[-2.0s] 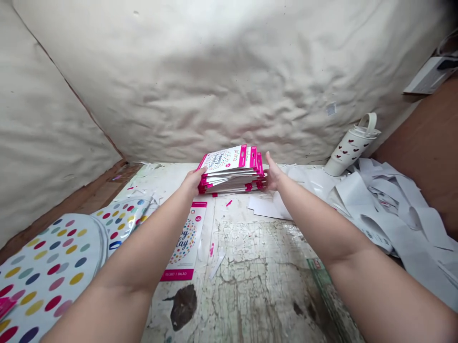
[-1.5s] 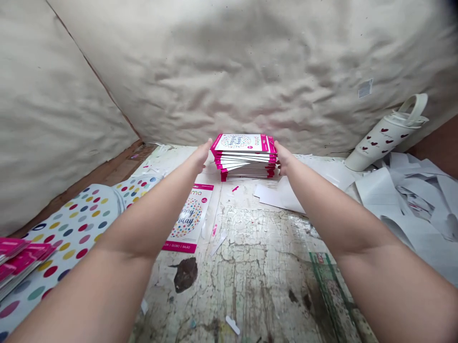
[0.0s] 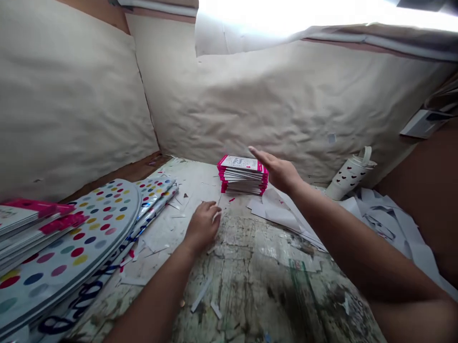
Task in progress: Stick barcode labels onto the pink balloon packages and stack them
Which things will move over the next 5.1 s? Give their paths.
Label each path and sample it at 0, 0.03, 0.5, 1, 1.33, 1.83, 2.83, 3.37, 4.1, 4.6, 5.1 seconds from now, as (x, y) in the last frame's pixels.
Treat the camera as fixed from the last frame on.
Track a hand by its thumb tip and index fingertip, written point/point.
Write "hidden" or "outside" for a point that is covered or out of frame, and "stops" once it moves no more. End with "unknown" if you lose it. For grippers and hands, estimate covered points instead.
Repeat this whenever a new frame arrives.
single pink balloon package: (259, 155) (247, 146) (239, 158) hidden hidden hidden hidden hidden hidden hidden hidden
bundle of pink balloon packages: hidden hidden hidden (237, 158) (237, 157) (259, 263) (306, 311) (193, 272) (181, 280) (180, 282) (270, 268)
white paper strip: hidden hidden hidden hidden hidden hidden hidden hidden (266, 212) (264, 218) (305, 247)
right hand: (271, 170)/(252, 158) (268, 166)/(248, 154) (248, 169)/(246, 164) (246, 170)/(243, 166) (252, 164)/(243, 156) (290, 246)/(283, 237) outside/(326, 320) (283, 222)/(279, 211) (285, 223)/(281, 217) (280, 235)/(272, 235) (302, 244)/(279, 248)

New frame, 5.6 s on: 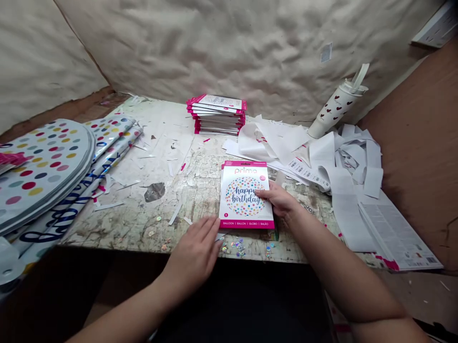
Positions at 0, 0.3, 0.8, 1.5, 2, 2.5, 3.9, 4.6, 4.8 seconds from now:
bundle of pink balloon packages: (245, 195) (271, 194) (276, 197) (242, 198) stops
white paper strip: (240, 207) (222, 225) (229, 218) (286, 192) (286, 192) (286, 192) (286, 192) (205, 194) (203, 193)
strip of barcode labels: (304, 171) (304, 171) (304, 171) (304, 171) (300, 167) (320, 161) (310, 152) (304, 166) (304, 166)
barcode sticker: hidden hidden hidden hidden hidden hidden (370, 153) (273, 165) (283, 165)
left hand: (219, 240)/(220, 219) (212, 228)/(218, 208) (211, 218)/(210, 214) (201, 182)/(197, 176) (291, 180)/(284, 183) (311, 140)/(314, 144) (296, 113)/(289, 125) (198, 196)/(188, 199) (195, 193)/(187, 197)
right hand: (255, 194)/(254, 184) (276, 193)/(274, 182) (282, 195)/(281, 184) (265, 184)/(271, 172) (290, 163)/(296, 153) (325, 148)/(325, 138) (336, 183)/(363, 159) (286, 200)/(282, 167) (289, 188)/(290, 160)

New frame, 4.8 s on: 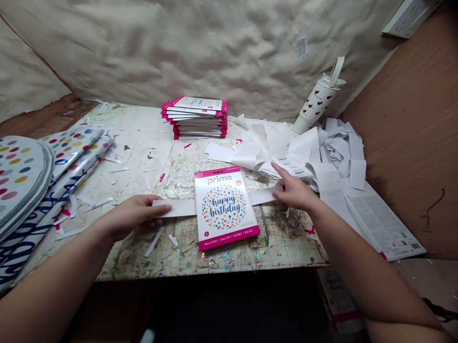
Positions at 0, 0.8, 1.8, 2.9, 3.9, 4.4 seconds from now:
bundle of pink balloon packages: (225, 206) (225, 206) (225, 206) (225, 206) (225, 206) (199, 176)
white paper strip: (182, 208) (219, 186) (230, 192) (217, 200) (217, 200) (188, 176)
barcode sticker: (268, 167) (222, 174) (233, 182) (227, 187) (232, 197) (204, 178)
left hand: (174, 207)/(166, 213) (227, 201)/(223, 203) (230, 197)/(231, 201) (238, 225)/(230, 205) (248, 245)/(240, 209) (224, 251)/(200, 206)
right hand: (276, 191)/(274, 160) (240, 217)/(231, 177) (249, 222)/(237, 188) (232, 186)/(241, 184) (244, 199)/(250, 189) (204, 188)/(207, 174)

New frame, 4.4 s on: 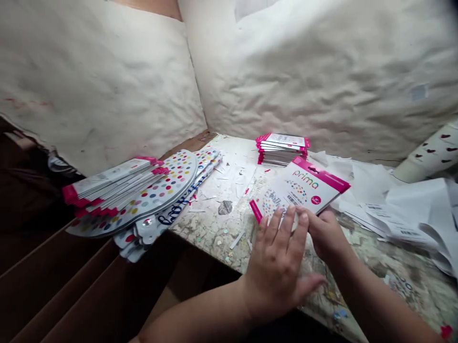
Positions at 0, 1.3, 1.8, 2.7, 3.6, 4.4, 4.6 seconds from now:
white paper strip: hidden (298, 182) (299, 182) (302, 183) (279, 221) (283, 224) (282, 224)
left hand: (314, 270)/(300, 219) (237, 198)/(239, 191) (274, 206)/(274, 205) (294, 183)/(291, 185) unknown
right hand: (298, 207)/(298, 196) (312, 195)/(310, 194) (315, 195)/(313, 191) (317, 192)/(313, 190) (348, 240)/(324, 227) (282, 147)/(281, 141) (284, 147)/(283, 142)

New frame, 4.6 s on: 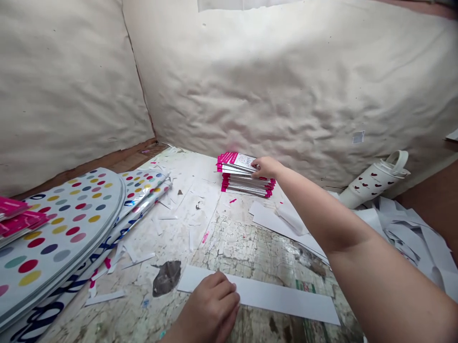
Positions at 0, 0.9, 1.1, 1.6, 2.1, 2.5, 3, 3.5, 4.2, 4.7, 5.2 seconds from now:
strip of barcode labels: (357, 255) (357, 255) (357, 255) (357, 255) (357, 255) (357, 255) (357, 255) (357, 255) (357, 255) (351, 252) (378, 256)
white paper strip: (258, 293) (260, 296) (261, 296) (260, 297) (260, 294) (290, 287) stops
bundle of pink balloon packages: hidden (242, 156) (239, 156) (240, 155) (241, 147) outside outside outside (257, 308) stops
left hand: (238, 302)/(244, 310) (236, 301)/(242, 309) (236, 302)/(242, 310) (236, 301)/(241, 311) (235, 304)/(245, 305) (282, 326)/(286, 289) unknown
right hand: (254, 175)/(252, 169) (254, 163)/(248, 154) (247, 167)/(244, 162) (249, 170)/(245, 161) (262, 157)/(255, 151) outside outside outside (325, 249)/(327, 244) (343, 234)/(354, 229) (410, 260)/(403, 245)

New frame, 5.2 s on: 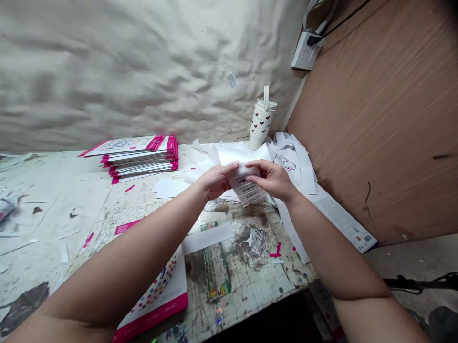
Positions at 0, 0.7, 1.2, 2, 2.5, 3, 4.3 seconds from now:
white paper strip: (206, 238) (206, 238) (204, 242) (153, 254) (155, 257) (152, 262) (137, 269)
barcode sticker: hidden (256, 176) (206, 209) (153, 219) (143, 250) (150, 253) (151, 261)
left hand: (240, 162)/(244, 167) (238, 153)/(242, 159) (85, 295)/(101, 266) (129, 272)/(117, 275) (148, 267)/(140, 268) unknown
right hand: (249, 178)/(247, 169) (259, 196)/(254, 194) (220, 246)/(208, 207) (165, 255)/(159, 215) (165, 291)/(146, 250) (172, 297)/(151, 255) (157, 257)/(172, 254)

